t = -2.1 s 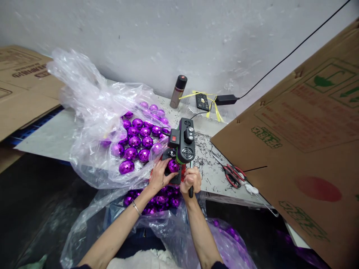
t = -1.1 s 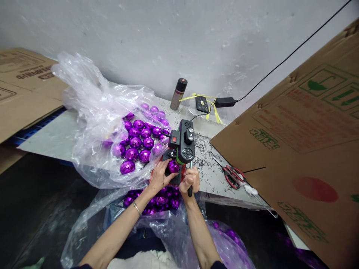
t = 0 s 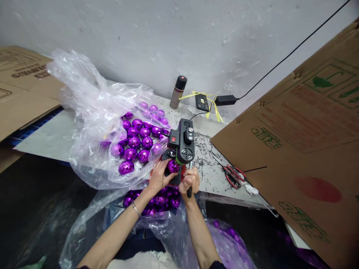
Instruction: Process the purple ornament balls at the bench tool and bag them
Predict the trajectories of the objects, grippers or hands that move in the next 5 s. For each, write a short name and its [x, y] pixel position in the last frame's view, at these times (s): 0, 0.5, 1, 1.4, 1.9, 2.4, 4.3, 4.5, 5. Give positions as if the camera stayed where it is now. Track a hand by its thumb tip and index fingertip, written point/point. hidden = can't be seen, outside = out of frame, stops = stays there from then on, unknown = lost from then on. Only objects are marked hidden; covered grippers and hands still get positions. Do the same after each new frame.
black drill press lever: [189, 191] [185, 189] [194, 191] [185, 188] [206, 184] [201, 186] [201, 180] stops
purple ornament ball: [173, 167] [173, 167] [174, 167] [173, 167] [173, 167] [160, 178] hidden hidden hidden
left hand: [175, 171]/[171, 160] [175, 171]/[172, 160] [176, 172]/[172, 160] [175, 172]/[172, 160] [176, 172]/[172, 160] [164, 183]/[158, 168] [128, 151]/[130, 147] [125, 148]/[127, 144] [143, 144]/[140, 138]
right hand: [189, 179]/[183, 183] [186, 180]/[180, 183] [191, 176]/[185, 183] [184, 180]/[179, 181] [200, 166]/[193, 179] [197, 168]/[188, 175] [221, 218]/[224, 215] [204, 197]/[213, 191] [185, 190]/[195, 181]

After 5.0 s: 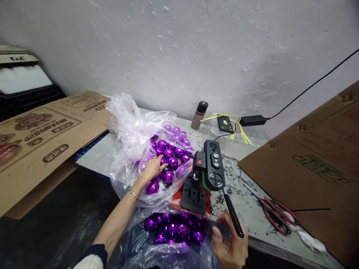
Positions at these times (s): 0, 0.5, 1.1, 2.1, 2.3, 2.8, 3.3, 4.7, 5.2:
black drill press lever: [233, 214] [233, 214] [233, 214] [233, 214] [233, 214] [222, 229] [220, 228] [228, 228] [237, 225]
purple ornament ball: [163, 162] [158, 179] [187, 193] [196, 190] [196, 191] [197, 193] [198, 193] hidden hidden
purple ornament ball: [168, 176] [168, 176] [168, 176] [168, 176] [168, 176] [168, 176] [168, 176] [167, 172] [188, 188]
left hand: [167, 164]/[164, 157] [155, 174]/[159, 170] [184, 186]/[185, 185] [198, 197]/[193, 182] [199, 198]/[194, 182] [201, 199]/[195, 183] [202, 200]/[196, 183] [173, 173]/[166, 164] [192, 190]/[186, 180]
right hand: [213, 224]/[226, 214] [216, 223]/[226, 215] [225, 237]/[230, 227] [231, 240]/[238, 230] [224, 227]/[238, 216] [220, 213]/[211, 218] [219, 215]/[210, 217] [223, 206]/[215, 218] [228, 201]/[220, 213]

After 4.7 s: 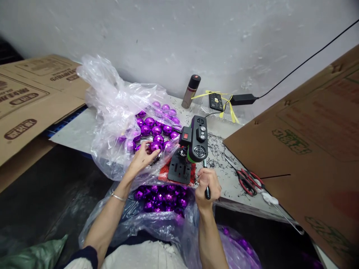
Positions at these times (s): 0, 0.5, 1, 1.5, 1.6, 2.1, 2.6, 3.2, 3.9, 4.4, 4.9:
black drill press lever: [207, 191] [215, 188] [213, 190] [203, 192] [202, 193] [202, 192] [216, 189] [206, 192] [207, 191] [207, 191] [210, 191]
purple ornament ball: [154, 149] [175, 163] [182, 166] [184, 166] [184, 167] [184, 167] [183, 168] hidden hidden hidden hidden
purple ornament ball: [159, 140] [159, 140] [159, 140] [159, 140] [159, 140] [159, 140] [159, 140] [157, 140] [173, 165] [180, 167] [176, 164]
left hand: [160, 149]/[154, 142] [178, 164]/[173, 156] [184, 172]/[180, 159] [185, 173]/[181, 160] [185, 173]/[181, 160] [185, 173]/[181, 161] [183, 175]/[181, 163] [163, 140]/[156, 137] [177, 171]/[171, 159] [182, 172]/[181, 159] [178, 170]/[175, 159]
right hand: [205, 174]/[197, 184] [210, 169]/[201, 179] [208, 171]/[200, 179] [202, 180]/[193, 184] [202, 180]/[192, 184] [201, 181]/[192, 184] [209, 172]/[201, 181] [204, 175]/[195, 184] [204, 175]/[196, 183] [205, 175]/[197, 183] [207, 174]/[197, 181]

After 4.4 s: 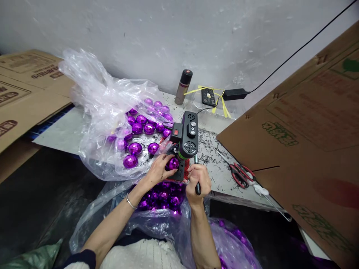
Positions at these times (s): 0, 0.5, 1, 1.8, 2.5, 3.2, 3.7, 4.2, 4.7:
black drill press lever: [197, 187] [200, 186] [206, 182] [201, 187] [193, 188] [205, 184] [197, 187] stops
purple ornament ball: [154, 149] [154, 149] [154, 149] [154, 149] [154, 149] [154, 149] [156, 147] [153, 150] [158, 159]
left hand: [176, 169]/[175, 156] [171, 167]/[168, 156] [174, 166]/[172, 154] [178, 170]/[175, 156] [178, 170]/[176, 156] [177, 176]/[178, 161] [153, 153]/[161, 141] [159, 157]/[154, 142] [153, 151]/[157, 149]
right hand: [195, 171]/[188, 179] [197, 169]/[188, 177] [202, 162]/[193, 172] [197, 169]/[188, 176] [193, 178]/[184, 180] [200, 167]/[190, 176] [195, 172]/[187, 180] stops

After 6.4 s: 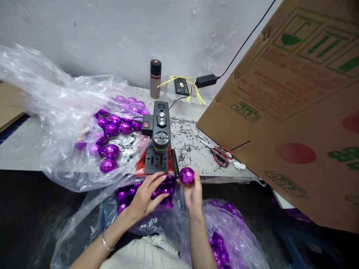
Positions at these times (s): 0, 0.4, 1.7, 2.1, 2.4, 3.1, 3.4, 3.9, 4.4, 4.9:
black drill press lever: [175, 164] [175, 164] [175, 164] [175, 164] [175, 164] [175, 164] [175, 164] [172, 179] stops
purple ornament ball: [187, 176] [150, 176] [156, 157] [157, 155] [151, 153] [158, 157] stops
left hand: [166, 193]/[166, 179] [153, 179]/[149, 167] [159, 162]/[153, 151] [160, 161]/[152, 150] [154, 157]/[148, 148] [161, 163]/[154, 152] [162, 164]/[155, 153] [162, 164]/[157, 153] stops

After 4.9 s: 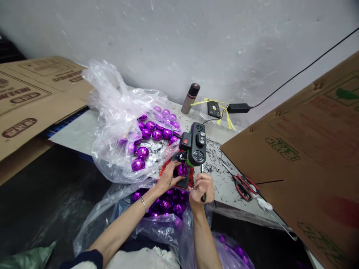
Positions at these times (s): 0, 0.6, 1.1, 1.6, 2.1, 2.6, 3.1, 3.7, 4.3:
black drill press lever: [203, 195] [205, 193] [211, 191] [211, 193] [199, 197] [198, 196] [212, 191] [205, 193] [208, 192]
purple ornament ball: [142, 153] [143, 150] [170, 163] [180, 168] [182, 169] [182, 169] [181, 173] hidden hidden
purple ornament ball: [138, 165] [138, 165] [138, 165] [138, 165] [138, 165] [138, 165] [138, 165] [143, 159] [173, 167]
left hand: [183, 176]/[181, 163] [146, 154]/[145, 147] [170, 162]/[168, 156] [181, 174]/[178, 162] [183, 173]/[180, 162] [183, 174]/[181, 162] [182, 181]/[182, 168] [149, 160]/[143, 151] [179, 174]/[172, 160]
right hand: [204, 181]/[194, 187] [204, 180]/[194, 187] [209, 174]/[199, 183] [208, 174]/[199, 182] [201, 183]/[190, 184] [200, 184]/[191, 186] [208, 175]/[198, 182] [204, 179]/[194, 185] [207, 177]/[197, 183]

